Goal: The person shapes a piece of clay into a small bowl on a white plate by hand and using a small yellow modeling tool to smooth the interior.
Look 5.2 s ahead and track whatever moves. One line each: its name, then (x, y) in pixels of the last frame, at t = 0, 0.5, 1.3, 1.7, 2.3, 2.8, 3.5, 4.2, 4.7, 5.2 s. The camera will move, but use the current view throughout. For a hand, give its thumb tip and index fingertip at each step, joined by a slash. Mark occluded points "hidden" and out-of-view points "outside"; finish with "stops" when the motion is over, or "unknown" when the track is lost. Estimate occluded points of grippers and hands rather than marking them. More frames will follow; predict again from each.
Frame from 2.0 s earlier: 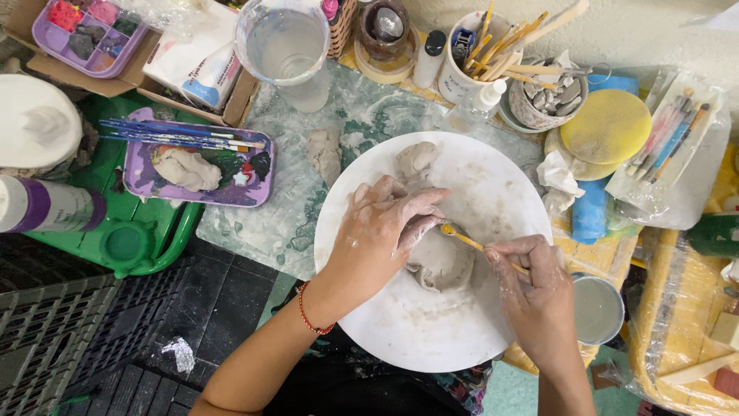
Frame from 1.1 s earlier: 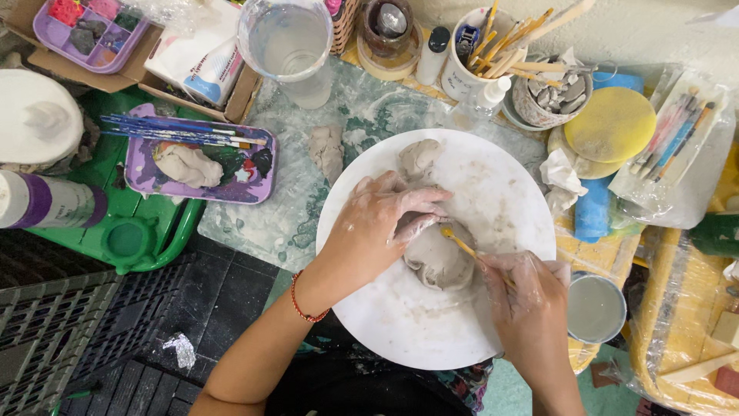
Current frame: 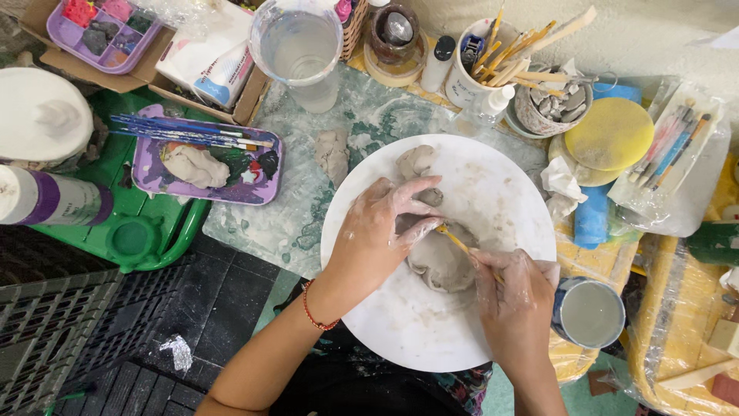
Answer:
yellow modeling tool: (466, 250) (463, 250) (454, 253) (454, 259) (456, 263) (449, 260) (446, 263) (470, 261) (465, 256) (466, 255)
left hand: (437, 224)/(436, 181) (431, 220)/(429, 180) (424, 225)/(406, 189) (421, 227)/(403, 201) (411, 237)/(388, 214) (414, 236)/(389, 218) (408, 260)/(384, 243) (395, 236)/(398, 210) (420, 222)/(438, 211) (421, 219)/(437, 212)
right hand: (476, 264)/(480, 260) (472, 265)/(476, 261) (463, 269)/(465, 262) (462, 273)/(466, 268) (465, 281)/(470, 272) (456, 281)/(458, 271) (455, 281)/(460, 273) (475, 273)/(483, 264) (471, 272)/(479, 265) (472, 266)/(481, 266)

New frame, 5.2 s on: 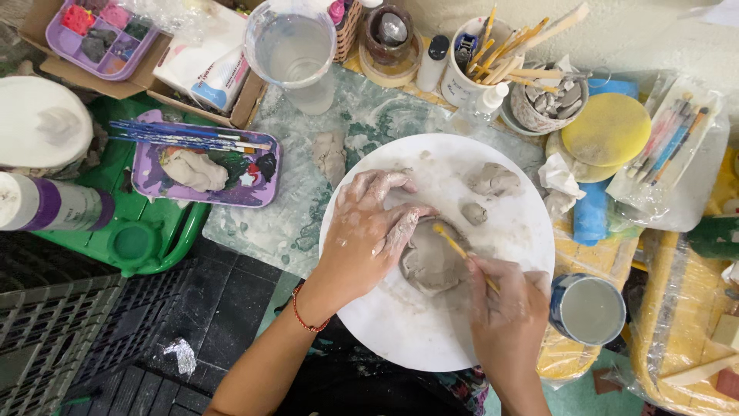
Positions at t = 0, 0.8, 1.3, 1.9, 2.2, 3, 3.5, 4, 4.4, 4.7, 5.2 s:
yellow modeling tool: (464, 255) (455, 246) (457, 251) (451, 249) (450, 251) (456, 255) stops
left hand: (418, 220)/(434, 213) (403, 231)/(416, 215) (418, 226)/(413, 214) (413, 223)/(406, 216) (412, 222)/(404, 220) (395, 263)/(402, 230) (407, 246)/(419, 216) (409, 233)/(424, 218) (404, 238)/(420, 221) stops
right hand: (470, 266)/(479, 266) (461, 260)/(466, 256) (462, 265)/(470, 263) (456, 265)/(461, 259) (456, 267)/(462, 262) (463, 267)/(470, 261) (468, 271)/(475, 264) (469, 269)/(477, 265) (464, 268)/(471, 264) (468, 269)/(475, 261) (465, 272)/(470, 268)

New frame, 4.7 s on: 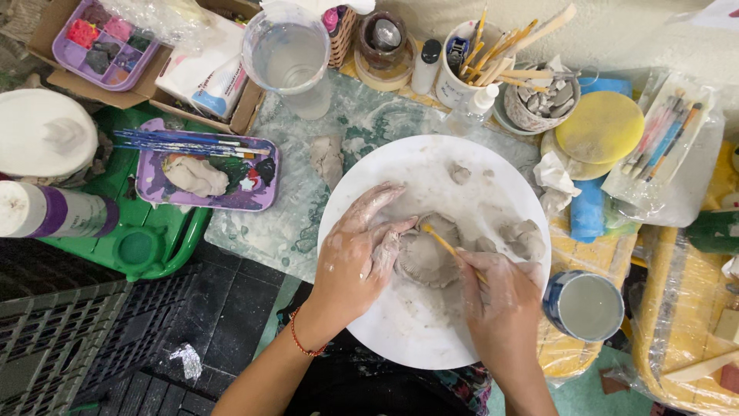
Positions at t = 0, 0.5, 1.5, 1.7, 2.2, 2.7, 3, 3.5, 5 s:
yellow modeling tool: (454, 252) (453, 255) (446, 256) (449, 260) (449, 266) (496, 272) (489, 276) (475, 221) (537, 268)
left hand: (396, 236)/(411, 221) (395, 235)/(414, 224) (393, 234)/(412, 223) (392, 235)/(411, 224) (389, 237)/(408, 209) (404, 287)/(389, 229) (416, 252)/(419, 197) (422, 219)/(422, 203) (436, 271)/(440, 243)
right hand: (461, 266)/(467, 258) (459, 269)/(463, 264) (452, 272)/(459, 269) (455, 277)/(462, 270) (456, 277)/(462, 273) (515, 291)/(523, 281) (507, 288)/(514, 278) (488, 231)/(492, 225) (550, 280)/(561, 286)

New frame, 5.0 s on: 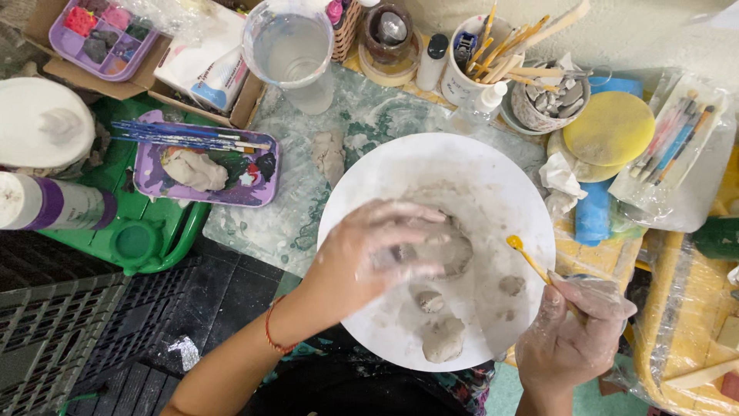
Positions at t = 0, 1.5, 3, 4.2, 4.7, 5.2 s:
yellow modeling tool: (539, 270) (519, 276) (490, 300) (468, 289) (440, 286) (467, 292)
left hand: (435, 274)/(440, 244) (411, 296)/(409, 278) (418, 281)/(400, 225) (395, 276)/(389, 229) stops
right hand: (552, 282)/(563, 289) (526, 287)/(537, 287) (499, 308)/(520, 312) (489, 308)/(491, 296) (453, 305)/(458, 297) (481, 309)/(486, 300)

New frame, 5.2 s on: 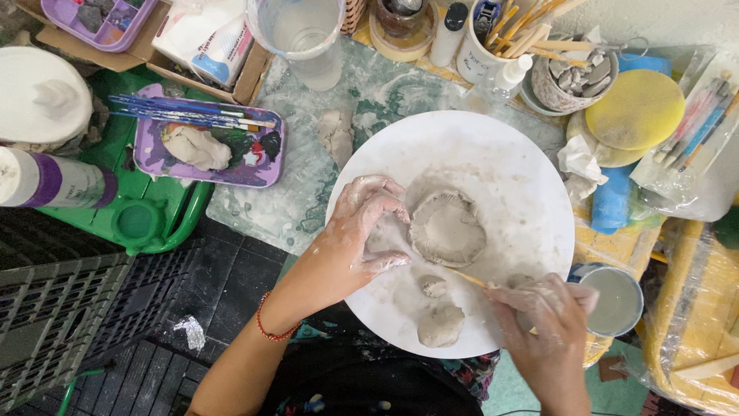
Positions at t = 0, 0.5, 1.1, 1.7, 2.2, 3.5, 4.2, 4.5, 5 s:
yellow modeling tool: (477, 282) (452, 281) (499, 288) (486, 282) (505, 301) (455, 300) (492, 287) (461, 284) (444, 262)
large gray clay lump: (440, 325) (440, 325) (440, 325) (440, 325) (440, 325) (430, 301) (469, 329) stops
small gray clay ball: (432, 285) (432, 285) (432, 285) (432, 285) (432, 285) hidden (387, 257) (402, 262) (406, 243)
left hand: (405, 265)/(402, 221) (404, 263)/(401, 220) (405, 263)/(402, 221) (405, 262)/(402, 218) (409, 294)/(417, 255) (406, 313)/(404, 285) (385, 271)/(379, 250) (394, 278)/(390, 257) (404, 261)/(398, 238)
right hand: (491, 300)/(497, 291) (467, 300)/(475, 293) (511, 302)/(522, 297) (502, 298)/(509, 294) (514, 311)/(536, 314) (438, 303)/(447, 287) (472, 292)/(485, 283) (456, 296)/(461, 279) (439, 277)/(465, 264)

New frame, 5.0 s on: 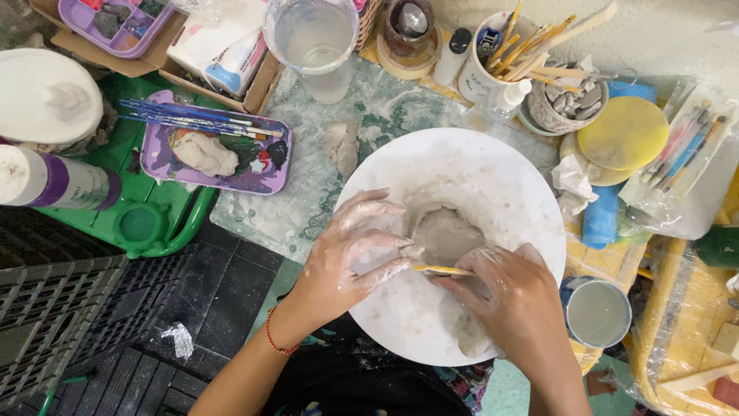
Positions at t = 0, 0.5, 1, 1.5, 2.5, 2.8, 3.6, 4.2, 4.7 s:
yellow modeling tool: (447, 270) (538, 307) (613, 337) (506, 316) (474, 292) (487, 300) (485, 302) (446, 297) (458, 294)
small gray clay ball: (411, 251) (389, 245) (405, 274) (405, 274) (405, 274) (405, 274) (390, 262) (400, 231) (410, 299)
left hand: (409, 267)/(405, 245) (390, 260)/(382, 240) (390, 273)/(385, 216) (403, 286)/(405, 241) (405, 291)/(404, 225) (406, 289)/(406, 223) (384, 270)/(406, 234) (401, 239)/(400, 212) (410, 305)/(413, 289)
right hand: (441, 284)/(467, 273) (599, 281)/(611, 275) (613, 340)/(625, 345) (519, 350)/(527, 344) (469, 313)/(479, 311) (483, 319)/(495, 321) (490, 328)/(500, 323) (455, 319)/(464, 310) (470, 323)/(463, 311)

